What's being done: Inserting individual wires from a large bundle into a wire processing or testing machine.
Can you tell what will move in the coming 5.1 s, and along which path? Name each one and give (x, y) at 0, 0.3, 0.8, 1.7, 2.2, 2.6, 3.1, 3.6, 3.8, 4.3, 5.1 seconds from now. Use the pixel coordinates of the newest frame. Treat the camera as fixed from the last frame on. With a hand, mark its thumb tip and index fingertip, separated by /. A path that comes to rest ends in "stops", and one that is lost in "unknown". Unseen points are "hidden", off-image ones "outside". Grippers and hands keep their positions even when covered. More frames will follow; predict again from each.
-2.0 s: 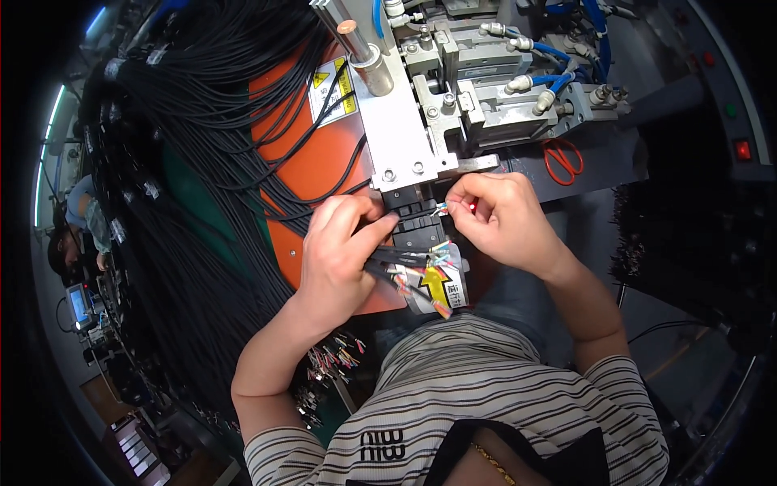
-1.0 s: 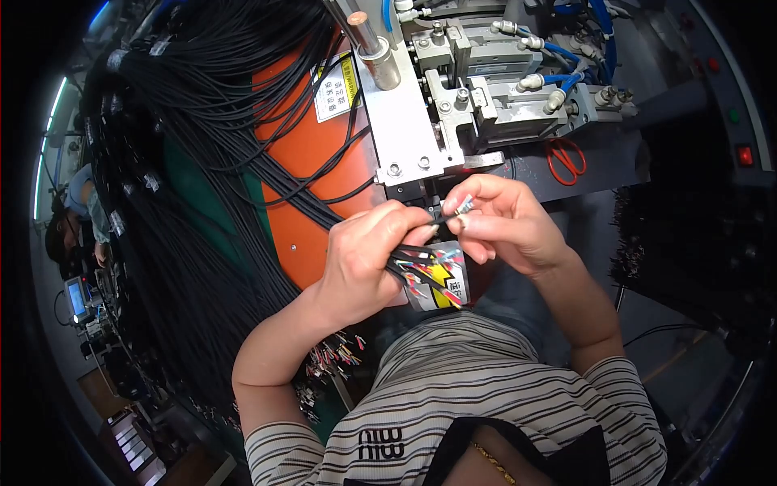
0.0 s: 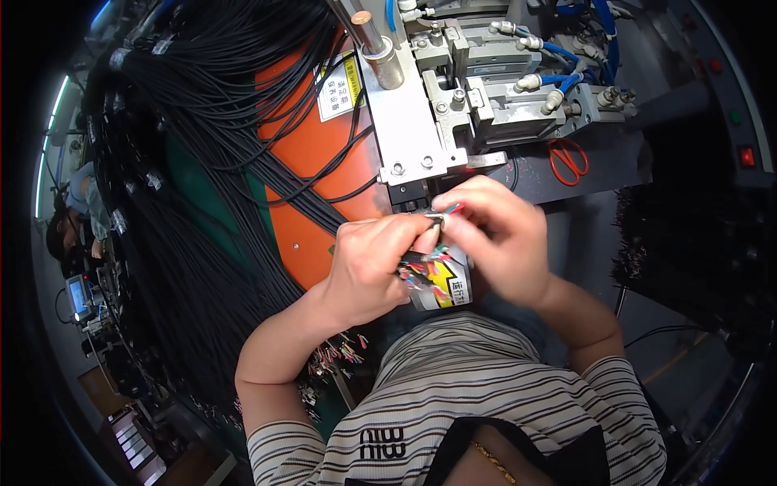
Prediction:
bunch of black cables with colored wire ends: (414, 265) (406, 260) (383, 245) (430, 265) (442, 267) (392, 266) (401, 272) (415, 265) (410, 257) (417, 265) (420, 269)
black cable with colored wire ends: (436, 219) (434, 216) (439, 224) (442, 205) (443, 202) (425, 212) (355, 183) stops
black cable with colored wire ends: hidden hidden hidden hidden hidden hidden (431, 225) (441, 213) (444, 215) (432, 224) (445, 229)
left hand: (430, 253)/(428, 232) (431, 237)/(427, 233) (426, 237)/(425, 252) (418, 247)/(438, 206) (429, 241)/(441, 209) (377, 239)/(393, 211) (423, 245)/(424, 226) (421, 239)/(428, 210) (430, 240)/(435, 214) (437, 247)/(435, 223) (436, 253)/(439, 232)
right hand: (447, 225)/(438, 199) (462, 219)/(437, 203) (459, 224)/(438, 216) (464, 210)/(467, 207) (462, 209)/(465, 204) (463, 209)/(463, 203) (454, 222)/(442, 202) (469, 191)/(445, 194) (466, 189)/(450, 195) (459, 239)/(432, 205) (458, 224)/(452, 216)

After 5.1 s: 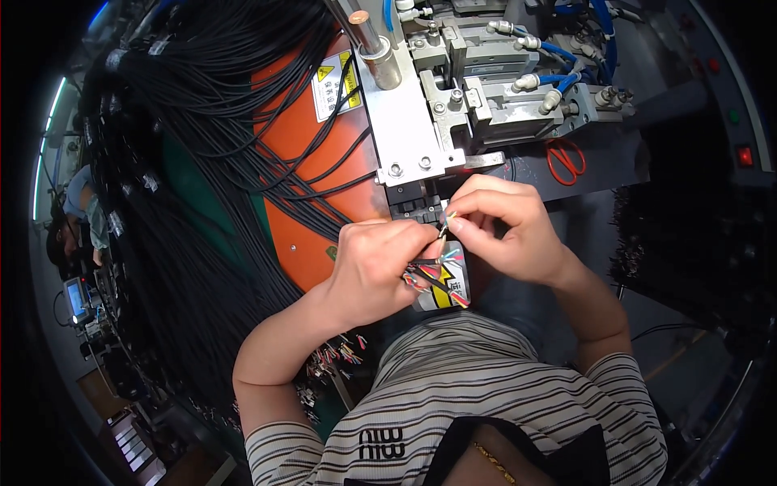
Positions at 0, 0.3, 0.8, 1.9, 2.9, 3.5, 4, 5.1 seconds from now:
bunch of black cables with colored wire ends: (418, 270) (426, 268) (431, 268) (438, 261) (416, 273) (424, 278) (403, 260) (418, 271)
black cable with colored wire ends: (442, 230) (438, 209) (442, 205) (441, 203) (354, 193) stops
black cable with colored wire ends: hidden hidden hidden hidden (446, 227) (442, 234) (435, 213) (435, 207)
left hand: (433, 253)/(436, 232) (417, 248)/(433, 208) (419, 259)/(444, 212) (419, 243)/(438, 207) (427, 245)/(435, 222) (435, 246)/(429, 242) (425, 241)/(425, 236) (402, 253)/(426, 204)
right hand: (455, 224)/(449, 217) (461, 213)/(465, 210) (457, 210)/(460, 205) (459, 198)/(463, 195) (464, 215)/(450, 219) (448, 230)/(431, 211) (453, 214)/(432, 202) (461, 208)/(466, 209)

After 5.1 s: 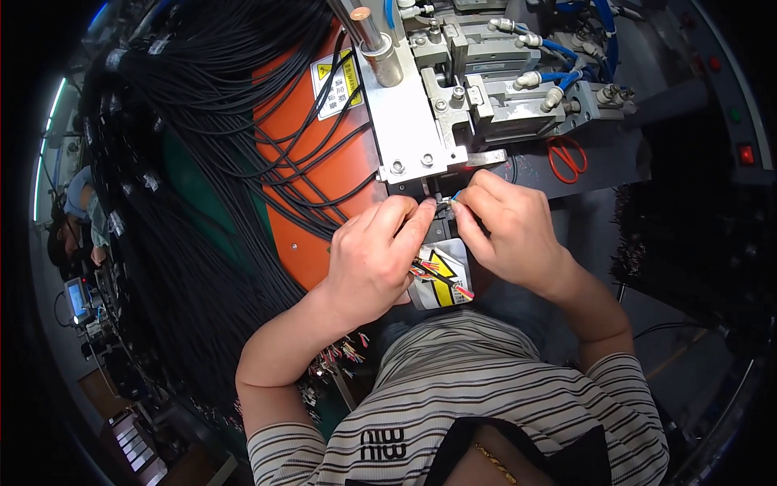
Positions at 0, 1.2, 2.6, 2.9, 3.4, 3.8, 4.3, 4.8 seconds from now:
bunch of black cables with colored wire ends: (421, 269) (434, 274) (398, 277) (389, 250) (414, 253) (410, 252) (415, 258) (399, 248)
black cable with colored wire ends: (438, 204) (443, 203) (353, 179) stops
black cable with colored wire ends: hidden hidden (438, 231) (432, 213) (439, 210) stops
left hand: (404, 251)/(429, 201) (420, 250)/(443, 209) (417, 248)/(416, 235) (424, 232)/(427, 216) (426, 229)/(431, 203) (433, 235)/(432, 209) (432, 225)/(434, 218) (439, 229)/(437, 222)
right hand: (464, 206)/(468, 207) (460, 209)/(465, 205) (453, 236)/(440, 223) (458, 220)/(445, 208) (458, 202)/(439, 197) (457, 201)/(440, 203) (448, 240)/(433, 193) (459, 216)/(439, 206)

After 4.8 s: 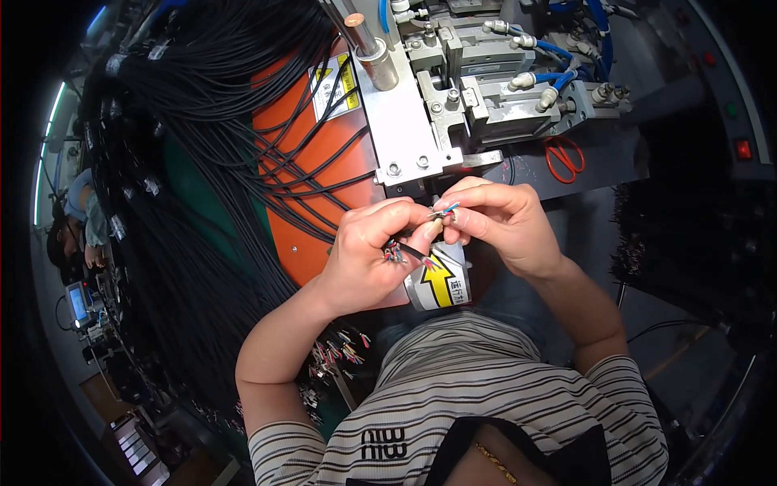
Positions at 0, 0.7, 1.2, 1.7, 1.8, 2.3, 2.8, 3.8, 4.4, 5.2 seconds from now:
bunch of black cables with colored wire ends: (396, 249) (427, 262) (434, 269) (444, 261) (439, 258) (386, 245) (378, 248) (394, 252) (416, 263) (438, 262)
black cable with colored wire ends: (436, 215) (437, 208) (438, 205) (440, 202) (438, 201) (394, 193) (351, 187) stops
black cable with colored wire ends: hidden hidden hidden hidden hidden (432, 222) (436, 216) (436, 215) (439, 205) (441, 201)
left hand: (435, 230)/(433, 223) (419, 243)/(429, 212) (414, 258)/(440, 211) (424, 240)/(438, 207) (422, 240)/(437, 207) (376, 227)/(385, 197) (420, 233)/(426, 226) (431, 239)/(427, 244) (420, 243)/(430, 212) (423, 244)/(443, 206)
right hand: (455, 217)/(435, 207) (454, 215)/(460, 209) (458, 213)/(464, 211) (458, 203)/(461, 198) (458, 204)/(461, 199) (459, 218)/(453, 202) (468, 198)/(439, 204) (459, 215)/(436, 208) (462, 208)/(468, 204) (463, 205)/(460, 196)

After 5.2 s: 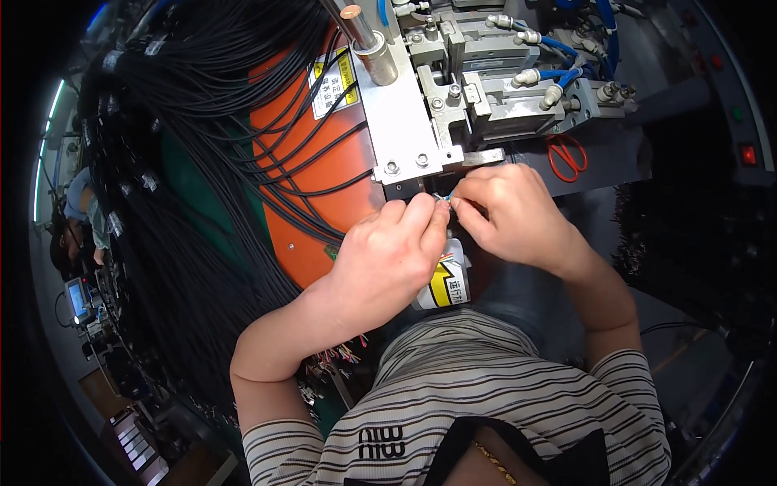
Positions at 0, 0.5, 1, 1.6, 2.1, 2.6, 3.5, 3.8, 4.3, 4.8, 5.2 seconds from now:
bunch of black cables with colored wire ends: (437, 261) (375, 260) (372, 259) (395, 243) (405, 261) (392, 247) (421, 257) (433, 261) (440, 261) (378, 253) (379, 265)
black cable with colored wire ends: (441, 199) (422, 209) (394, 203) (357, 196) (357, 196) (357, 196) (357, 196) (357, 196) (357, 196) hidden hidden
black cable with colored wire ends: hidden hidden (414, 222) (434, 210) (437, 221) (435, 213) (436, 204) (438, 204) (440, 201) (394, 189) (353, 181)
left hand: (422, 243)/(443, 204) (372, 241)/(395, 213) (390, 233)/(389, 211) (424, 223)/(426, 205) (431, 231)/(434, 219) (431, 229)/(431, 218) (412, 242)/(430, 204) (419, 247)/(440, 208) (425, 239)/(437, 207) (376, 234)/(384, 202) (409, 236)/(415, 225)
right hand: (463, 203)/(461, 194) (451, 207)/(455, 206) (432, 223)/(425, 208) (452, 210)/(438, 196) (442, 237)/(428, 201) (458, 214)/(435, 207) (459, 209)/(463, 206) (457, 209)/(465, 207) (458, 203)/(462, 200) (463, 203)/(463, 187) (454, 221)/(434, 214)

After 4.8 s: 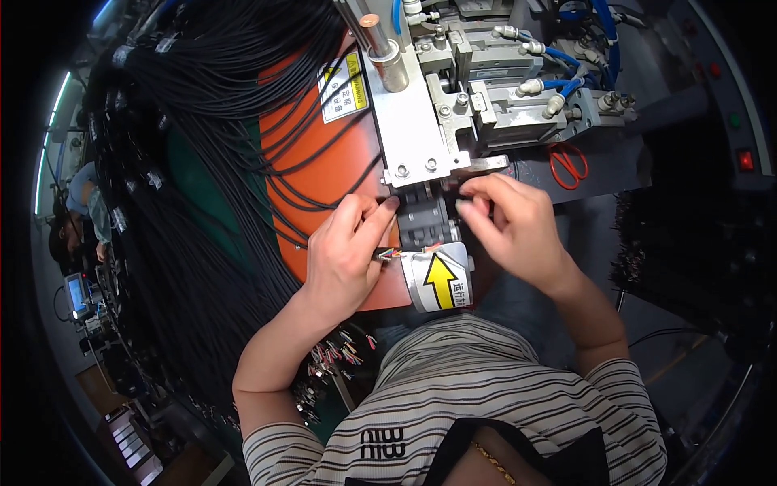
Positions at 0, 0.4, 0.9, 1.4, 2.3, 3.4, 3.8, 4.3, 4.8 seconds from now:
bunch of black cables with colored wire ends: (382, 254) (384, 265) (418, 267) (393, 255) (424, 276) (428, 276) (382, 256) (407, 266) (385, 250)
black cable with colored wire ends: (401, 191) (361, 181) (361, 181) (361, 181) (361, 181) (361, 181) hidden hidden hidden
black cable with colored wire ends: hidden (441, 222) (445, 221) (444, 217) (447, 214) (443, 203) (407, 194) (360, 184) (360, 184)
left hand: (381, 235)/(390, 203) (414, 237)/(421, 226) (438, 237)/(431, 232) (432, 238)/(432, 244) (422, 246)/(439, 225) (423, 246)/(442, 209) (388, 221)/(387, 202) (430, 238)/(432, 220) (432, 237)/(432, 227)
right hand: (467, 206)/(468, 191) (459, 223)/(439, 216) (453, 222)/(448, 187) (465, 211)/(439, 209) (466, 215)/(470, 214) (466, 201)/(470, 198) (459, 222)/(458, 193) (454, 225)/(448, 210) (455, 230)/(442, 217)

